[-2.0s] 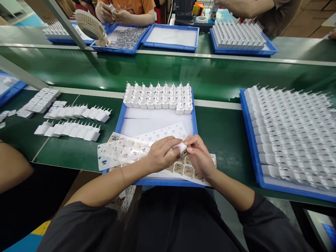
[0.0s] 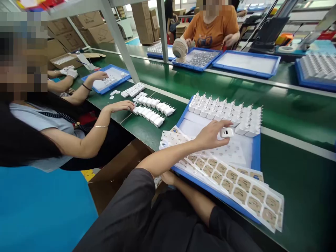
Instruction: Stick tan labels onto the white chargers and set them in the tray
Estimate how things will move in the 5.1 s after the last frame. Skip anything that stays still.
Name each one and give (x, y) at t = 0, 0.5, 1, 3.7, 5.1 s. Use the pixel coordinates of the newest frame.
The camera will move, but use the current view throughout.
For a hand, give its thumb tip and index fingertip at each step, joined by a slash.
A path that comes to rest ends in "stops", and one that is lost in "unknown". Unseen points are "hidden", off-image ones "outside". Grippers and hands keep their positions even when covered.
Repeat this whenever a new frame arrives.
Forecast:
white charger: (227, 132) (179, 108) (164, 124) (155, 119) (155, 119)
long sheet of tan labels: (226, 178) (226, 178) (226, 178) (215, 171) (215, 168)
sheet of tan labels: (247, 174) (247, 174) (247, 174) hidden (279, 143)
left hand: (227, 138)/(232, 124) (179, 112)/(181, 103) (164, 127)/(165, 121) unknown

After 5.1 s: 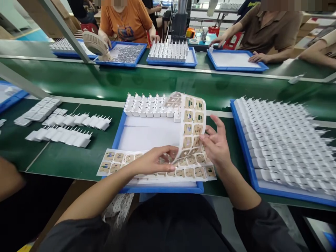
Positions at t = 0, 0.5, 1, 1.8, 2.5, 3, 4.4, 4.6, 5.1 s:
white charger: (128, 110) (128, 110) (128, 110) (128, 110) (128, 110) (128, 110) (173, 148) (172, 147) (174, 151)
sheet of tan labels: (191, 125) (189, 137) (205, 156) (202, 158) (199, 159) (185, 158) stops
left hand: (176, 166)/(180, 154) (165, 142)/(164, 139) (171, 153)/(167, 156) (171, 148)/(167, 160) (163, 141)/(159, 150) (136, 122)/(134, 114) (175, 156)/(174, 144) (175, 156)/(172, 143) (175, 158)/(174, 146)
right hand: (203, 134)/(207, 119) (202, 161)/(202, 154) (185, 155)/(178, 151) (173, 158)/(169, 156) (173, 165)/(172, 164) (172, 155)/(174, 155) (184, 156)/(182, 156) (180, 155)/(180, 154) (182, 147)/(182, 146)

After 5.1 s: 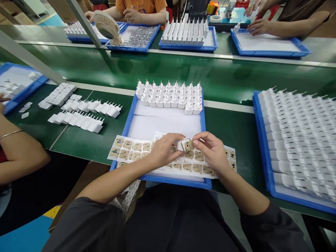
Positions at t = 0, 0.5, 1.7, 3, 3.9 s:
left hand: (184, 151)/(184, 140) (184, 152)/(184, 140) (184, 152)/(184, 141) (184, 153)/(183, 143) (184, 152)/(188, 148)
right hand: (194, 141)/(193, 140) (193, 141)/(192, 140) (190, 142)/(191, 141) (187, 149)/(185, 141) (190, 148)/(189, 146)

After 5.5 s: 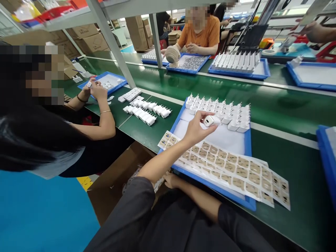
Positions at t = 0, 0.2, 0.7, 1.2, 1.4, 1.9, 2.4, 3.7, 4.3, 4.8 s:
white charger: (208, 122) (187, 111) (157, 125) stops
white charger: (243, 127) (243, 127) (243, 127) (244, 129) (248, 130) (229, 137) (205, 120) (204, 127) stops
sheet of tan labels: (242, 168) (242, 168) (242, 168) (242, 168) (242, 168) (242, 168) (242, 168) (237, 164) (237, 163) (233, 163)
left hand: (216, 126)/(212, 116) (189, 118)/(185, 105) (159, 127)/(156, 123) (188, 128)/(189, 121) (203, 134)/(205, 127) (229, 145)/(233, 132) (212, 121)/(207, 118) (210, 127)/(204, 125) (209, 125)/(204, 127) (207, 125)/(202, 126)
right hand: (163, 180)/(158, 180) (172, 182)/(165, 183) (265, 236)/(244, 220) (243, 131)/(243, 127) (253, 131)/(252, 130) (238, 137)/(236, 138) (215, 148)/(210, 141) (208, 146)/(203, 142) (208, 144)/(205, 144) (216, 152)/(214, 153)

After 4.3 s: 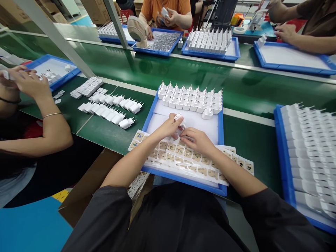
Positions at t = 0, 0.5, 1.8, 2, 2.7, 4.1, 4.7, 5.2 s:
white charger: (178, 120) (177, 119) (203, 143) (203, 139) (205, 140) (206, 141) (207, 142) (210, 144)
tan label: hidden hidden (205, 144) (211, 141) (205, 142) (204, 142) (203, 144) (206, 145)
left hand: (183, 117)/(179, 119) (181, 117)/(177, 118) (202, 146)/(206, 132) (205, 148)/(206, 135) (205, 149)/(208, 136) (205, 149)/(207, 137) (205, 150)/(207, 138) (205, 147)/(208, 140)
right hand: (184, 138)/(180, 138) (190, 147)/(189, 148) (211, 139)/(210, 141) (217, 137)/(216, 136) (214, 139)/(215, 135) (210, 139)/(213, 135) (208, 140)/(211, 134) (202, 146)/(205, 139)

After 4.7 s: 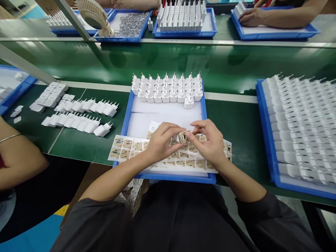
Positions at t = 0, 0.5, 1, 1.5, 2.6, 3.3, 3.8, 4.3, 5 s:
white charger: (183, 137) (185, 139) (185, 140) (183, 139) (113, 104) (52, 141) (47, 146) stops
sheet of tan labels: (189, 147) (189, 147) (189, 147) (189, 147) (189, 147) (189, 147) (189, 147) (189, 147) (198, 145)
left hand: (186, 144)/(186, 131) (185, 141)/(186, 134) (185, 142)/(186, 137) (187, 143)/(184, 133) (136, 101)/(127, 90) (67, 140)/(56, 139) (146, 133)/(144, 122) (157, 133)/(158, 126) (162, 129)/(164, 122)
right hand: (188, 133)/(190, 125) (181, 142)/(184, 132) (188, 136)/(186, 134) (188, 135)/(187, 131) (146, 183)/(139, 183) (164, 178)/(153, 180) (198, 129)/(195, 121) (172, 119)/(170, 111) (163, 132)/(160, 128)

